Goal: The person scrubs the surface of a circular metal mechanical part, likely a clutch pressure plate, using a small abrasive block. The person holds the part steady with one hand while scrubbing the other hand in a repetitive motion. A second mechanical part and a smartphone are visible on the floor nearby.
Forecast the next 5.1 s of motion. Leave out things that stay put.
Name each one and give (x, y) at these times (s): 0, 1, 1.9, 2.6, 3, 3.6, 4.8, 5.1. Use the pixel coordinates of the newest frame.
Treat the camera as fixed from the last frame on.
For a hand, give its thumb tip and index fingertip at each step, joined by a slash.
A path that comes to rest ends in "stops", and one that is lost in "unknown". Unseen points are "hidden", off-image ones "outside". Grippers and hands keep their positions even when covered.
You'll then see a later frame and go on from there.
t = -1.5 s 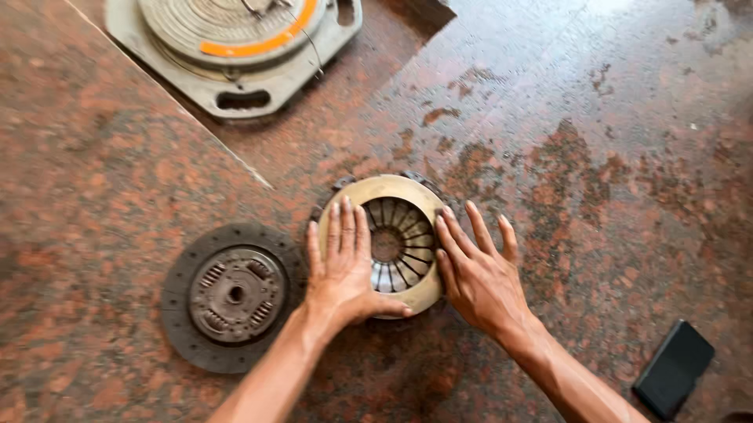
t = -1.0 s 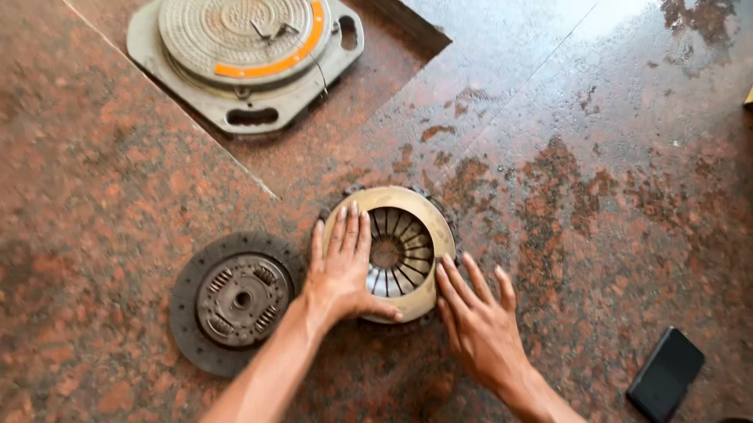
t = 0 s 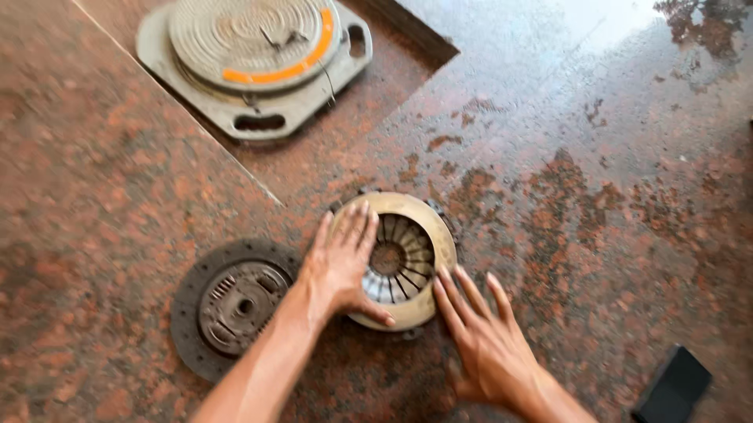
clutch pressure plate with brass-colored ring: (388, 258) (380, 259) (389, 244) (384, 239) (386, 240) (388, 238) (378, 249) (372, 245)
small dark abrasive block: hidden hidden hidden hidden (455, 263) (457, 272) (425, 285) (414, 286)
left hand: (390, 328)/(371, 214) (396, 322)/(377, 204) (382, 301)/(385, 188) (401, 303)/(362, 191) (403, 306)/(365, 198) (393, 322)/(377, 271) (386, 335)/(359, 282) (383, 333)/(366, 280)
right hand: (454, 371)/(438, 272) (461, 332)/(437, 261) (460, 328)/(434, 270) (467, 310)/(435, 249) (450, 349)/(441, 267) (450, 295)/(462, 262) (463, 297)/(432, 261) (422, 303)/(422, 270)

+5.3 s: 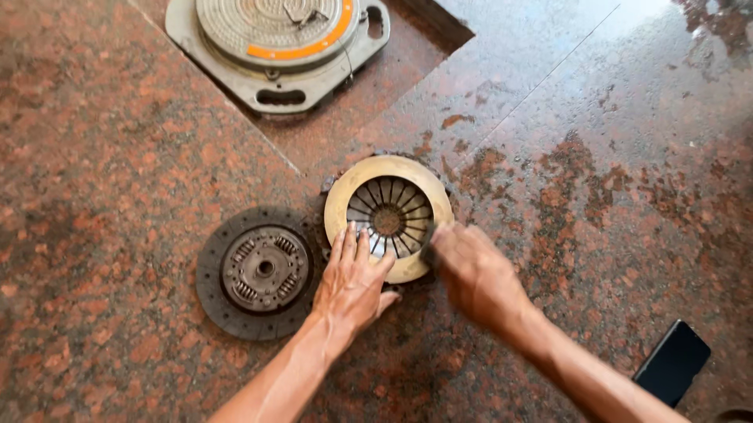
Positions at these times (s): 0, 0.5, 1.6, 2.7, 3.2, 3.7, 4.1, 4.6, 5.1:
clutch pressure plate with brass-colored ring: (387, 220) (390, 222) (386, 219) (383, 214) (379, 199) (385, 210) (381, 210) (388, 218) (388, 208)
small dark abrasive block: (432, 249) (423, 274) (424, 264) (422, 246) (417, 247) (440, 217) (420, 253) (437, 223) (437, 236)
left hand: (396, 299)/(388, 253) (395, 301)/(392, 252) (380, 294)/(381, 265) (363, 280)/(372, 256) (375, 290)/(372, 237) (382, 290)/(374, 254) (373, 283)/(374, 255) (367, 288)/(377, 251) (409, 287)/(393, 239)
right hand: (448, 252)/(434, 234) (440, 295)/(425, 262) (438, 290)/(426, 255) (446, 270)/(428, 239) (431, 275)/(423, 238) (441, 242)/(439, 213) (445, 282)/(425, 249) (442, 246)/(438, 217) (433, 260)/(440, 225)

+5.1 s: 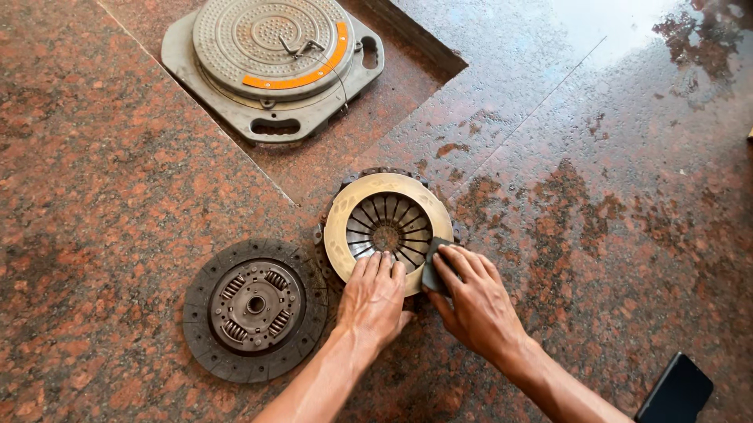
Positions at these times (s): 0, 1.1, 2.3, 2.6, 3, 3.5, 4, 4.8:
clutch pressure plate with brass-colored ring: (387, 235) (386, 234) (385, 234) (384, 236) (384, 246) (377, 242) (372, 247) (372, 247)
small dark abrasive block: (437, 266) (444, 247) (438, 250) (438, 250) (425, 297) (463, 251) (424, 283) (408, 291)
left hand: (408, 316)/(392, 266) (395, 313)/(391, 270) (394, 311)/(389, 265) (392, 313)/(387, 268) (389, 326)/(388, 271) (353, 309)/(369, 265) (364, 340)/(357, 275) (312, 389)/(292, 328)
right hand: (433, 290)/(440, 254) (463, 266)/(447, 238) (443, 263)/(439, 242) (454, 268)/(442, 243) (439, 316)/(426, 287) (467, 261)/(460, 243) (427, 306)/(421, 270) (411, 310)/(403, 276)

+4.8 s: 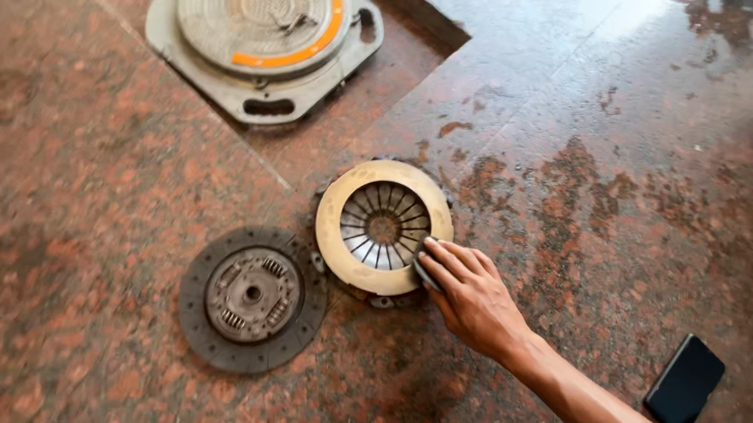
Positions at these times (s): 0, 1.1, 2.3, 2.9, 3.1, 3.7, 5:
clutch pressure plate with brass-colored ring: (384, 227) (394, 220) (398, 218) (393, 216) (398, 215) (398, 219) (401, 201)
small dark abrasive block: (426, 267) (446, 260) (441, 274) (442, 268) (444, 280) (446, 281) (460, 244)
left hand: (332, 365)/(309, 304) (387, 299)/(389, 266) (401, 315)/(393, 247) (412, 301)/(402, 250) (411, 298)/(402, 254) (407, 301)/(397, 256) (392, 296)/(400, 233)
right hand: (429, 285)/(421, 251) (467, 268)/(446, 241) (461, 283)/(438, 254) (458, 278)/(442, 246) (456, 285)/(439, 255) (458, 296)/(438, 264) (471, 267)/(460, 233)

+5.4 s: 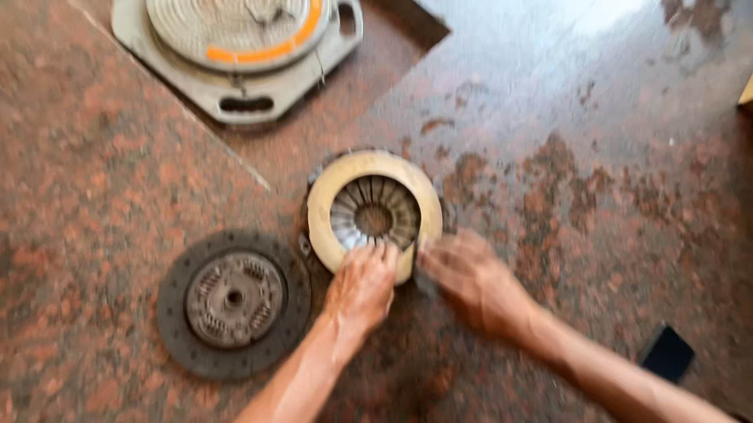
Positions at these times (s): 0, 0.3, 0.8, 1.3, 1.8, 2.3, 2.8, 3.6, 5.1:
small dark abrasive block: (426, 269) (427, 268) (430, 233) (431, 246) (426, 261) (439, 214) (435, 252) (441, 244) (429, 249)
left hand: (381, 279)/(388, 261) (394, 283)/(390, 254) (394, 284)/(390, 264) (395, 289)/(392, 269) (393, 283)/(391, 262) (397, 284)/(394, 264) (400, 283)/(397, 259) (379, 303)/(375, 260) (387, 305)/(377, 268)
right hand: (440, 286)/(425, 256) (436, 289)/(415, 256) (455, 256)/(432, 225) (463, 261)/(432, 233) (449, 272)/(418, 253) (447, 235)/(432, 208) (453, 273)/(428, 244) (430, 275)/(445, 236) (445, 273)/(421, 234)

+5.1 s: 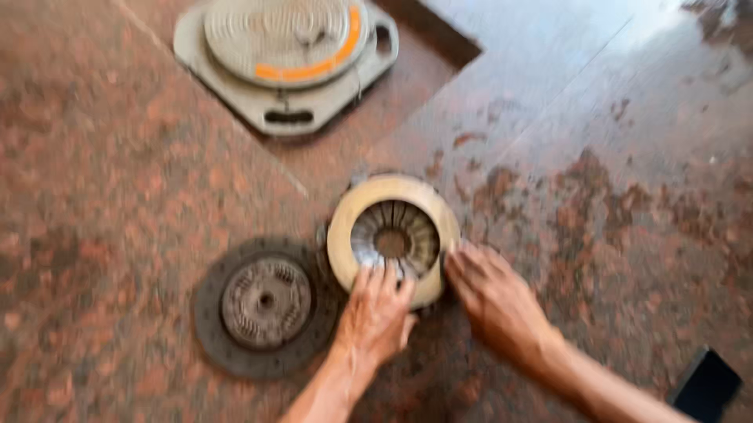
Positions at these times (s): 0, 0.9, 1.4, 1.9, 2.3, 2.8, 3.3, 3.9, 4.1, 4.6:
clutch pressure plate with brass-colored ring: (393, 242) (386, 250) (384, 252) (387, 254) (384, 239) (383, 239) (381, 235) (383, 244) (383, 242) (382, 228)
small dark abrasive block: (453, 268) (445, 272) (448, 249) (454, 283) (446, 262) (447, 249) (443, 253) (448, 274) (447, 235) (442, 261)
left hand: (410, 323)/(401, 285) (400, 326)/(394, 288) (398, 332)/(392, 295) (400, 331)/(408, 277) (393, 326)/(404, 276) (400, 317)/(407, 272) (397, 316)/(403, 270) (395, 321)/(402, 275) (381, 319)/(404, 275) (402, 297)/(396, 261)
right hand: (469, 292)/(445, 253) (471, 306)/(433, 262) (487, 282)/(437, 236) (466, 320)/(433, 273) (467, 308)/(439, 260) (471, 289)/(441, 248) (471, 286)/(434, 239) (467, 302)/(433, 256) (483, 273)/(442, 224) (475, 302)/(436, 249)

